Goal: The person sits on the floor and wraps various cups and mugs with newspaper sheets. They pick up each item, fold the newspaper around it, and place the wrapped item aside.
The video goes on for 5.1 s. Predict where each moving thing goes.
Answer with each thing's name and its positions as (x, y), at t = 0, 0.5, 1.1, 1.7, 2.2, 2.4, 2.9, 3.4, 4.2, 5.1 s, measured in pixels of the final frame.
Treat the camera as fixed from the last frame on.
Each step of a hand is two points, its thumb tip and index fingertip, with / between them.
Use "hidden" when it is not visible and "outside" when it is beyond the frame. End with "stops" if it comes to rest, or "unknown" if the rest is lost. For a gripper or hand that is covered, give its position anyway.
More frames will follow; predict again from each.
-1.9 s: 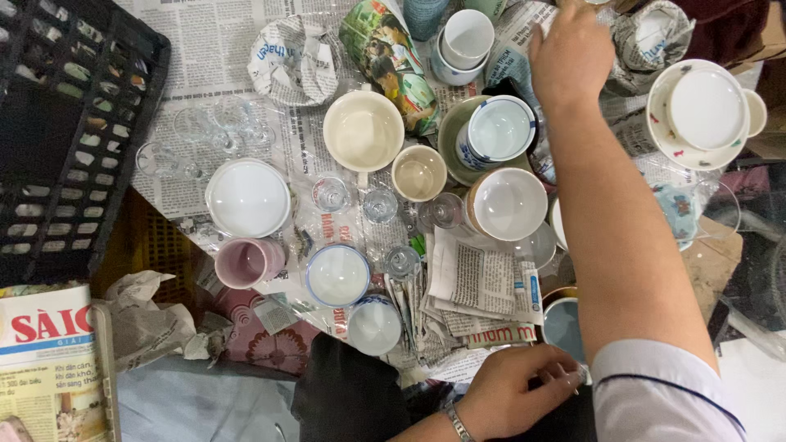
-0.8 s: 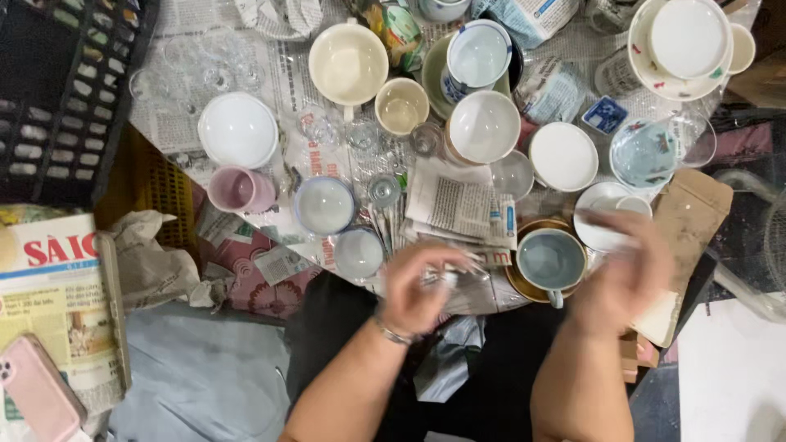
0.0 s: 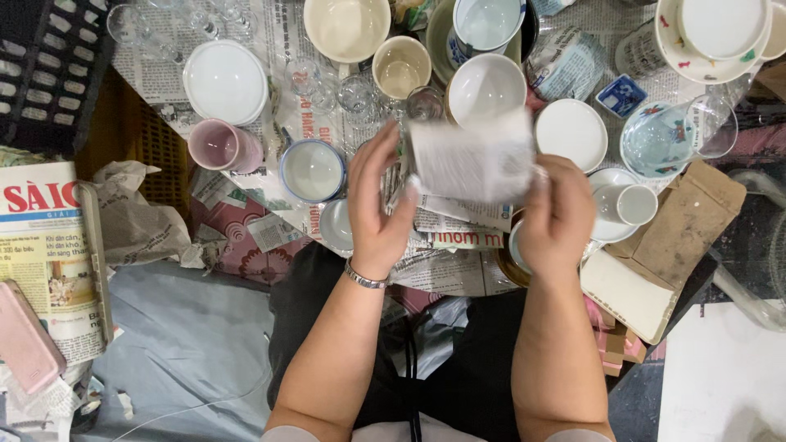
torn newspaper sheet: (470, 160) (478, 182) (488, 287) outside outside outside (504, 425) (492, 405) (468, 390) (512, 438)
left hand: (413, 184)/(397, 143) (435, 188)/(425, 185) (436, 254)/(441, 241) (470, 411)/(453, 413) (448, 419)/(469, 433) (430, 401)/(454, 412) (366, 347)/(374, 343) outside/(475, 425) outside outside/(541, 404)
right hand: (540, 176)/(535, 168) (505, 212)/(553, 162) (571, 282)/(564, 273) outside outside outside (632, 394)/(625, 399) (608, 411)/(610, 412) (592, 439)/(585, 428) (558, 364)/(572, 335)

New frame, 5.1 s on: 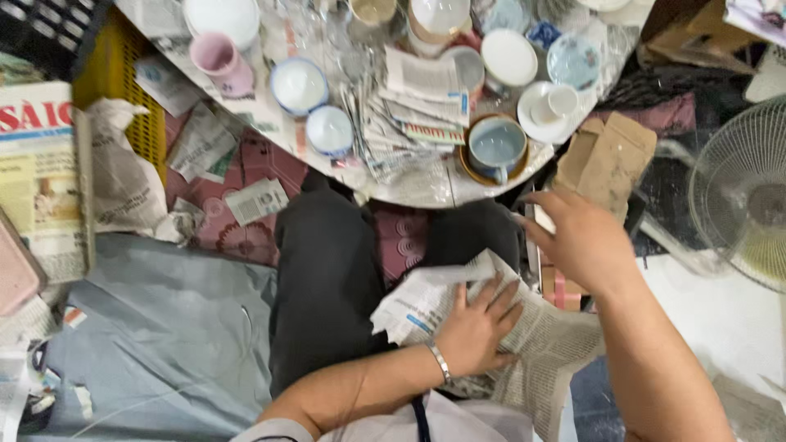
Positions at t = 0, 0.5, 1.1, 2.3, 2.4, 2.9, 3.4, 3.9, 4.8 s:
torn newspaper sheet: (497, 331) (477, 294) (463, 262) (457, 254) (457, 255) (458, 256) (463, 263) (514, 262) (478, 262)
pink cup with blue characters: (221, 63) (221, 63) (221, 63) (221, 63) (221, 63) (221, 63) (221, 63) (229, 79) (499, 323)
small beige mug: (372, 12) (372, 12) (385, 15) (376, 11) (374, 7) (376, 28) (363, 21) stops
left hand: (512, 362)/(519, 303) (513, 339)/(539, 305) (522, 311)/(533, 292) (522, 315)/(525, 306) (520, 315)/(523, 305) (519, 316)/(527, 305) (520, 328)/(538, 308) (512, 340)/(533, 313) (510, 301)/(535, 279)
right hand: (522, 225)/(530, 203) (410, 60)/(409, 46) (391, 46)/(393, 42) (392, 25)/(398, 20) (401, 28)/(398, 19) (390, 43)/(394, 42) (271, 54)/(262, 34) (245, 92)/(220, 63) (526, 343)/(534, 337)

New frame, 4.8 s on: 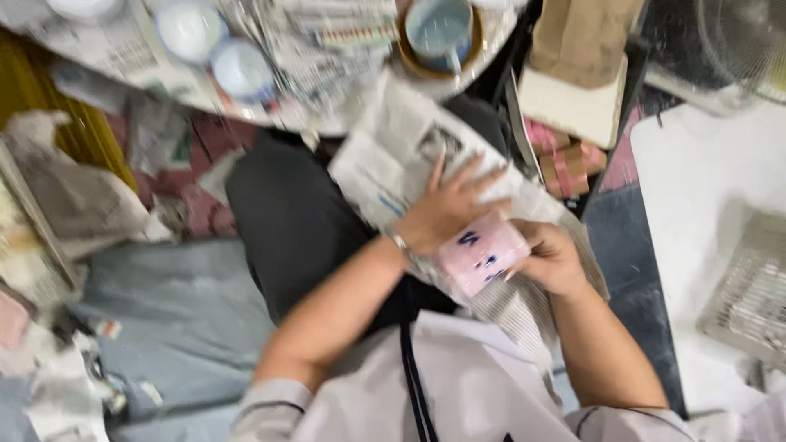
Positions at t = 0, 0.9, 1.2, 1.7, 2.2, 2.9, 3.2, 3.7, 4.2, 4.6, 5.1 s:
torn newspaper sheet: (448, 196) (457, 215) (446, 242) (427, 247) (433, 289) (422, 284) (414, 285) (420, 280) (458, 216) (439, 213) (439, 221)
pink cup with blue characters: (481, 254) (503, 257) (504, 254) (500, 239) (506, 208) (124, 102) (123, 78) (103, 71) (118, 64) stops
left hand: (490, 228)/(511, 199) (413, 190)/(397, 152) (383, 207)/(348, 156) (330, 228)/(341, 231) (433, 246)/(426, 236) (459, 258)/(448, 251) (460, 267)/(451, 260) (458, 261)/(450, 255) (455, 261)/(449, 256) (457, 261)/(450, 257) (448, 251)/(442, 249)
right hand: (512, 268)/(520, 260) (523, 269)/(527, 254) (518, 267)/(523, 247) (515, 260)/(522, 248) (545, 228)/(549, 210) (159, 119)/(140, 112) (159, 105)/(140, 92) (139, 101)/(117, 80) outside outside outside

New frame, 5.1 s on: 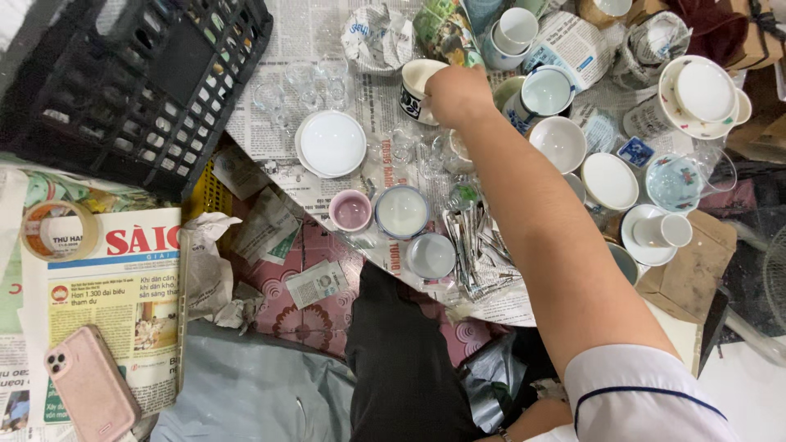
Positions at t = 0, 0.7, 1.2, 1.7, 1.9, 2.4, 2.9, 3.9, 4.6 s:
torn newspaper sheet: (550, 393) (572, 429) (595, 418) (594, 411) (638, 438) outside outside outside outside
large cream mug with dark blue pattern: (426, 91) (490, 217) outside outside outside hidden hidden hidden outside
left hand: (559, 432)/(551, 426) (556, 426)/(550, 423) (584, 422)/(574, 406) (583, 391)/(573, 377) (615, 430)/(612, 413) outside outside outside (638, 408)/(635, 377)
right hand: (430, 104)/(435, 102) (555, 259)/(544, 243) outside outside outside outside outside outside outside

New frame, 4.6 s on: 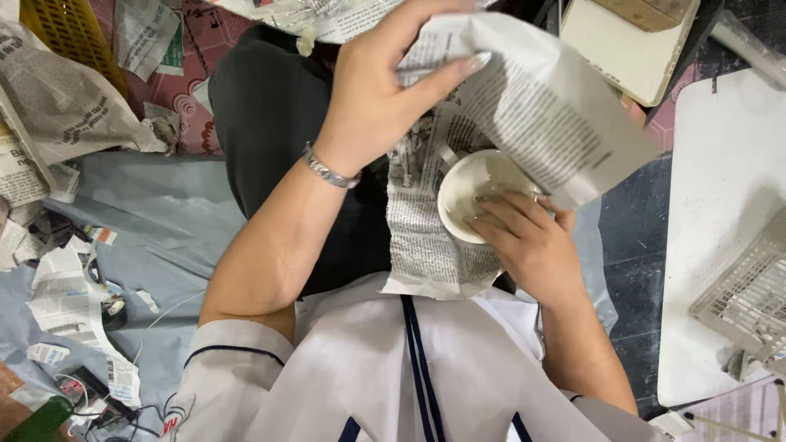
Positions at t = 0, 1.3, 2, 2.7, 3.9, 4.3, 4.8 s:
torn newspaper sheet: (491, 147) (483, 196) (490, 182) (496, 186) (456, 186) (453, 186) (473, 200)
left hand: (473, 73)/(461, 20) (441, 266)/(453, 255) (461, 209)/(487, 180) (464, 217)/(482, 195) (439, 275)/(454, 242) (431, 277)/(436, 239) (478, 219)/(460, 209)
right hand: (492, 239)/(475, 220) (492, 235)/(469, 203) (493, 216)/(483, 200) (506, 236)/(522, 203) (504, 170)/(506, 138) (500, 169)/(510, 137) (495, 179)/(508, 143)

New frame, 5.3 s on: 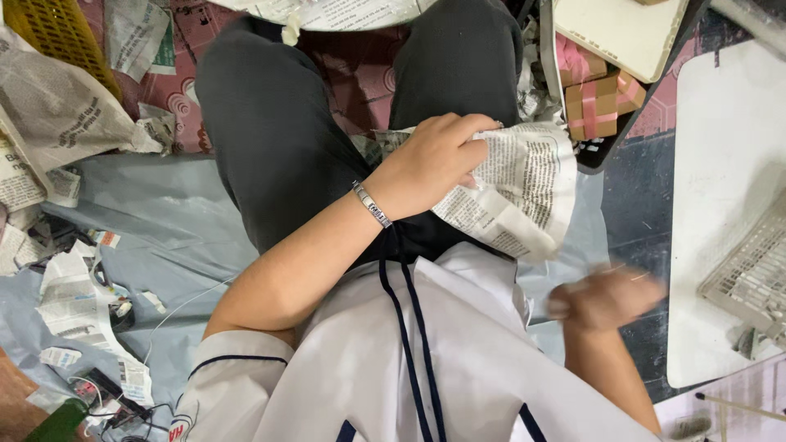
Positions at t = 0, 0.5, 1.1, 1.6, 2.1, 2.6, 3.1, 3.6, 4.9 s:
torn newspaper sheet: (497, 184) (497, 175) (466, 158) (489, 164) (504, 175) (512, 162) (513, 164) (507, 153) (495, 151)
left hand: (473, 179)/(477, 157) (463, 181)/(492, 131) (443, 190)/(420, 139) (459, 184)/(470, 135) (481, 177)/(500, 146) (483, 207)/(498, 184) (479, 193)/(450, 187) (473, 182)/(448, 183) (476, 189)/(444, 191)
right hand: (574, 294)/(570, 271) (457, 228)/(453, 200) (456, 219)/(454, 194) (460, 221)/(459, 201) (461, 230)/(463, 208) (469, 230)/(470, 208) (511, 238)/(548, 221) (528, 173)/(526, 154) (510, 152)/(535, 86)

